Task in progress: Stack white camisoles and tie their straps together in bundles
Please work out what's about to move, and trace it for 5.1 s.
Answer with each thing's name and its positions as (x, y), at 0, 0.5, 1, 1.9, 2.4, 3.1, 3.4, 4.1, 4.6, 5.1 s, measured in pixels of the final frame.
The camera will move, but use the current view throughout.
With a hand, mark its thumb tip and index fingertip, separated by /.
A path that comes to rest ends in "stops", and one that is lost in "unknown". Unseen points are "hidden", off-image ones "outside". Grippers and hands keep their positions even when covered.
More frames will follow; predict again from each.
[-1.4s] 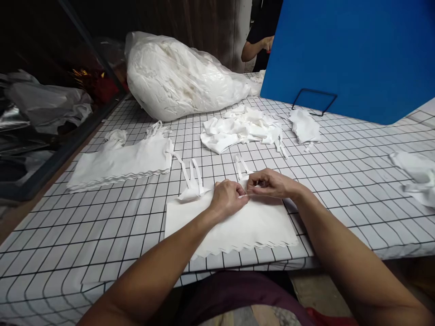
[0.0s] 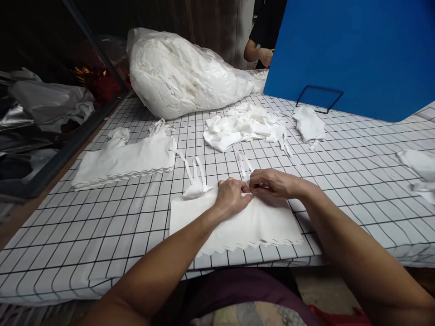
white camisole: (235, 224) (234, 221) (235, 221) (236, 219) (229, 222) (225, 223) (227, 221) (226, 232) (221, 230) (205, 243)
left hand: (251, 195)/(249, 197) (253, 196)/(248, 197) (254, 196)/(250, 175) (259, 196)/(254, 179) (212, 184)/(216, 188) (210, 218)/(217, 205) (208, 218)/(217, 203) (210, 217)/(215, 196) (205, 216)/(212, 190) (206, 216)/(206, 187)
right hand: (253, 191)/(253, 195) (250, 150)/(248, 149) (235, 151)/(248, 148) (254, 147)/(257, 145) (247, 175)/(251, 180) (181, 181)/(190, 183) (178, 129)/(177, 132) (222, 208)/(224, 209) (253, 311)/(249, 309) (280, 283)/(265, 290)

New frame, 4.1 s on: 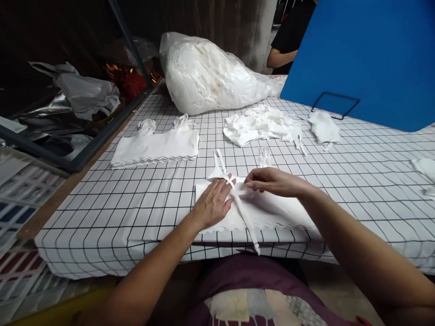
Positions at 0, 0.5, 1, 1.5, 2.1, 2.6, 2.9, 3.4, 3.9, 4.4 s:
left hand: (232, 199)/(237, 181) (228, 197)/(236, 175) (229, 197)/(231, 171) (229, 195)/(228, 167) (230, 184)/(236, 177) (217, 165)/(219, 164) (211, 163)/(217, 160) (208, 164)/(207, 155) (232, 178)/(228, 179) (227, 176)/(226, 180)
right hand: (249, 188)/(248, 191) (281, 259)/(274, 264) (313, 224)/(301, 228) (228, 168)/(229, 171) (241, 153)/(238, 154) (243, 154)/(239, 154) (234, 164)/(234, 168) (227, 173)/(231, 176) (228, 166)/(233, 168) (230, 163)/(228, 160)

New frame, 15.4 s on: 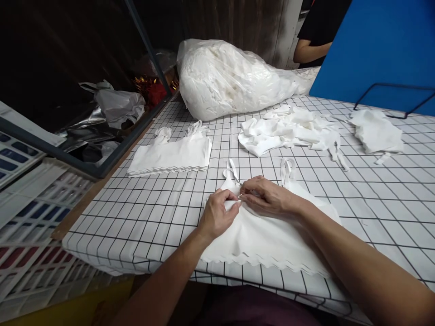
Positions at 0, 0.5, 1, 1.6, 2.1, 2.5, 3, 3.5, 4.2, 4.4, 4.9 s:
white camisole: (263, 233) (263, 233) (263, 233) (263, 234) (262, 235) (270, 234) (266, 229) (266, 229) (273, 230) (278, 232) (279, 240)
left hand: (238, 203)/(238, 204) (238, 206)/(238, 208) (238, 207)/(236, 209) (240, 206)/(236, 209) (238, 207)/(238, 212) (241, 207)/(242, 204) (228, 219)/(229, 197) (215, 260)/(221, 229) (239, 180)/(236, 182) (233, 164)/(231, 168) (236, 157)/(232, 156)
right hand: (244, 196)/(245, 200) (242, 201)/(244, 203) (242, 202)/(244, 204) (242, 202)/(244, 205) (242, 202)/(244, 207) (245, 179)/(250, 184) (272, 210)/(266, 185) (314, 254)/(306, 220) (239, 238)/(230, 211) (239, 238)/(229, 210) (249, 224)/(237, 204)

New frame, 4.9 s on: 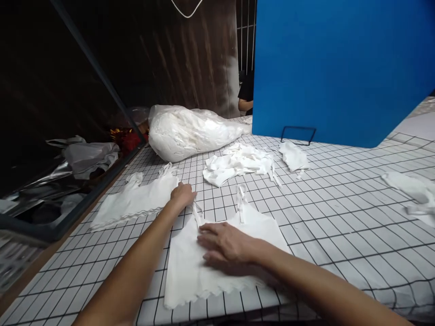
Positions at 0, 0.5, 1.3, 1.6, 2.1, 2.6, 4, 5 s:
white camisole: (224, 168) (223, 166) (226, 244) (238, 240) (237, 246) (226, 252) (232, 240) (229, 255)
left hand: (200, 191)/(197, 191) (210, 157)/(215, 160) (192, 234)/(186, 227) (203, 243)/(204, 235) (172, 238)/(179, 238) (192, 280)/(186, 270) (147, 246)/(148, 242) (172, 243)/(161, 254)
right hand: (206, 251)/(199, 234) (227, 175)/(228, 160) (262, 231)/(268, 236) (263, 216)/(268, 222) (279, 216)/(282, 221) (265, 267)/(270, 258) (272, 196)/(280, 197) (253, 213)/(264, 221)

